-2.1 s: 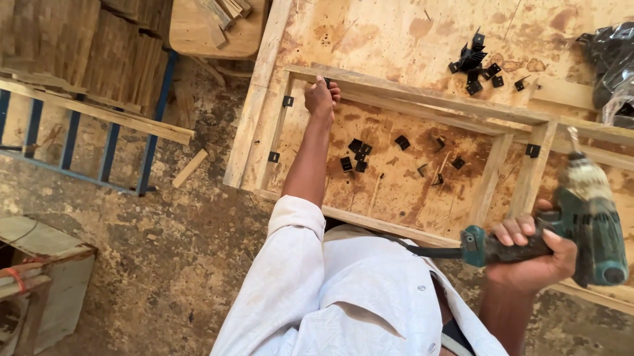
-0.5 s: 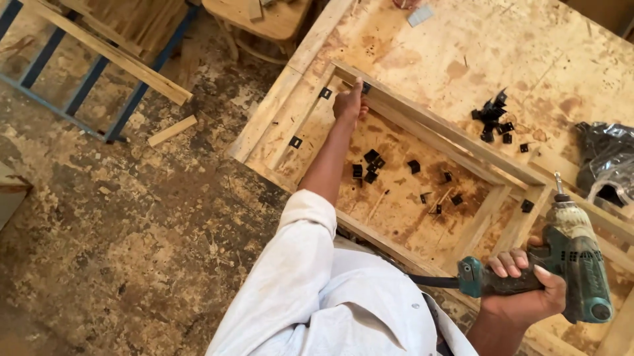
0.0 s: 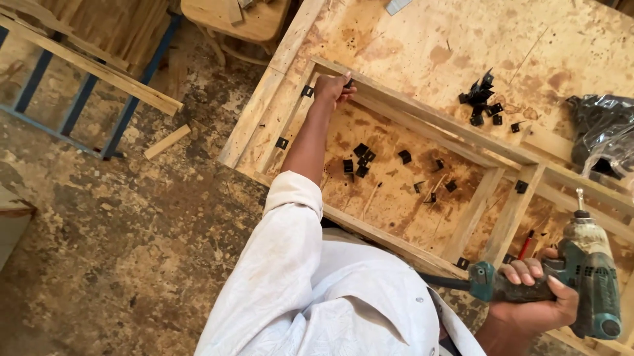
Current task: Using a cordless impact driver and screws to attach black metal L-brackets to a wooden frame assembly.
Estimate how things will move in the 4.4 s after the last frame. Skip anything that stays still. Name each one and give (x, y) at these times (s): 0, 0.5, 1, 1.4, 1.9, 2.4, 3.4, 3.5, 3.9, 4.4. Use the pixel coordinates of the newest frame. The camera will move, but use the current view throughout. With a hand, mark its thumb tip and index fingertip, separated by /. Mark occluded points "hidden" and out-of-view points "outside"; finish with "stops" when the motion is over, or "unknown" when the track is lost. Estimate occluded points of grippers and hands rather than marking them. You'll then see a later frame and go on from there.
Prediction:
teal impact driver: (584, 277) (612, 270) (624, 266) (629, 268) outside outside (543, 218) (537, 220) (520, 210) (553, 242)
black metal L-bracket: (348, 83) (351, 78) (355, 78) (358, 78) (373, 72) (372, 58) stops
small black screw: hidden hidden hidden hidden hidden hidden (461, 113) (458, 116) (459, 118) (555, 155)
left hand: (350, 72)/(350, 83) (355, 67)/(353, 77) (354, 69)/(354, 76) (355, 69)/(354, 76) (356, 67)/(358, 72) (403, 154)/(396, 154) (447, 110)/(458, 112) (444, 113)/(454, 114) (450, 116)/(456, 117) (499, 210)/(515, 183)
right hand: (555, 284)/(551, 258) (579, 277)/(576, 253) (589, 274)/(590, 247) (592, 273)/(597, 246) (603, 277)/(603, 251) (609, 284)/(610, 258) (504, 243)/(486, 206) (497, 243)/(480, 206) (487, 236)/(471, 202) (521, 272)/(512, 239)

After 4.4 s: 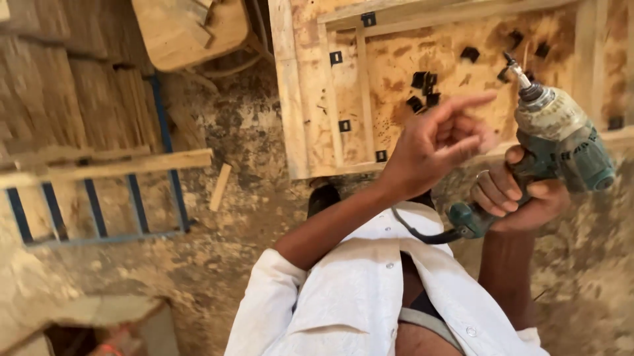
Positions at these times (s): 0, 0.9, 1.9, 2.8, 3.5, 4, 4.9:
teal impact driver: (551, 150) (570, 241) (512, 250) (470, 282) (460, 144) (430, 133) (415, 130)
black metal L-bracket: (369, 20) (369, 20) (369, 20) (401, 45) (426, 44) (408, 50) (383, 42)
small black screw: (508, 58) (581, 150) hidden hidden (461, 61) (442, 68) (430, 69)
left hand: (473, 149)/(478, 112) (365, 198)/(368, 159) (354, 183)/(383, 153) (411, 37)/(399, 35) (421, 32)/(441, 14) (384, 55)/(417, 41) (374, 54)/(380, 26)
right hand: (533, 196)/(506, 168) (549, 258)/(541, 233) (495, 263)/(495, 238) (464, 292)/(475, 271) (449, 149)/(438, 130) (437, 132)/(422, 116) (427, 131)/(416, 112)

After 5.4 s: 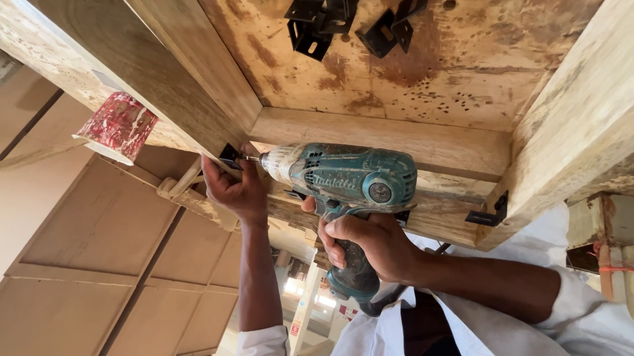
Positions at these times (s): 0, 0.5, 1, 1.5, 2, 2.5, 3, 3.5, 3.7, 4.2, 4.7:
teal impact driver: (344, 184) (342, 179) (337, 202) (336, 220) (326, 214) (311, 187) (432, 328) outside outside hidden hidden
black metal L-bracket: (230, 155) (229, 149) (232, 142) (235, 121) (245, 109) (233, 19) outside stops
small black screw: (242, 156) (245, 157) (237, 199) (226, 222) hidden hidden hidden hidden hidden hidden hidden
left hand: (244, 150)/(210, 142) (242, 150)/(218, 140) (247, 155)/(226, 158) (249, 160)/(210, 158) (247, 154)/(223, 153) (233, 124)/(184, 121) (169, 64)/(174, 19) (248, 182)/(225, 165) (272, 206)/(254, 183) (375, 165)/(316, 147) (352, 149)/(304, 130)
right hand: (333, 225)/(307, 207) (331, 222)/(307, 204) (323, 243)/(313, 230) (320, 255)/(314, 243) (318, 249)/(308, 237) (311, 215)/(291, 200) (419, 333)/(378, 276) outside outside unknown

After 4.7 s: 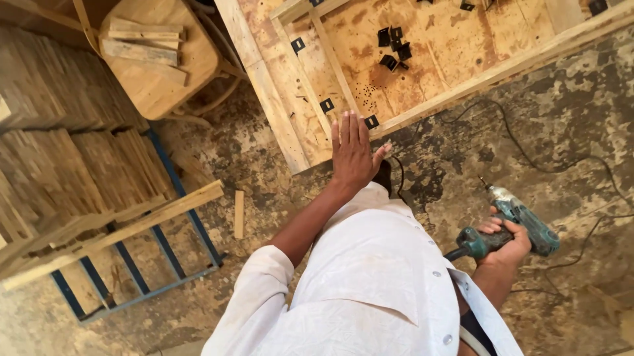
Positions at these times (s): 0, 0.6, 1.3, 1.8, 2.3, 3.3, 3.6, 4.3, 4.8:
teal impact driver: (515, 220) (571, 197) (543, 198) (512, 186) (503, 181) hidden hidden (493, 189) (515, 181)
black metal L-bracket: (404, 51) (404, 51) (404, 51) (404, 51) (404, 51) (404, 51) (404, 51) (374, 82) (349, 108)
left hand: (388, 146)/(360, 117) (186, 117)/(209, 90) (213, 144)/(215, 134) (242, 154)/(232, 139) (273, 116)/(255, 99) (238, 184)/(258, 168) (338, 152)/(322, 137) (341, 120)/(337, 97) (343, 108)/(336, 104)
right hand: (511, 222)/(498, 206) (562, 203)/(545, 189) (551, 192)/(547, 189) (523, 178)/(526, 178) (520, 175)/(512, 170) (489, 187)/(480, 188) (500, 194)/(489, 195) (511, 178)/(498, 178) (527, 174)/(527, 172)

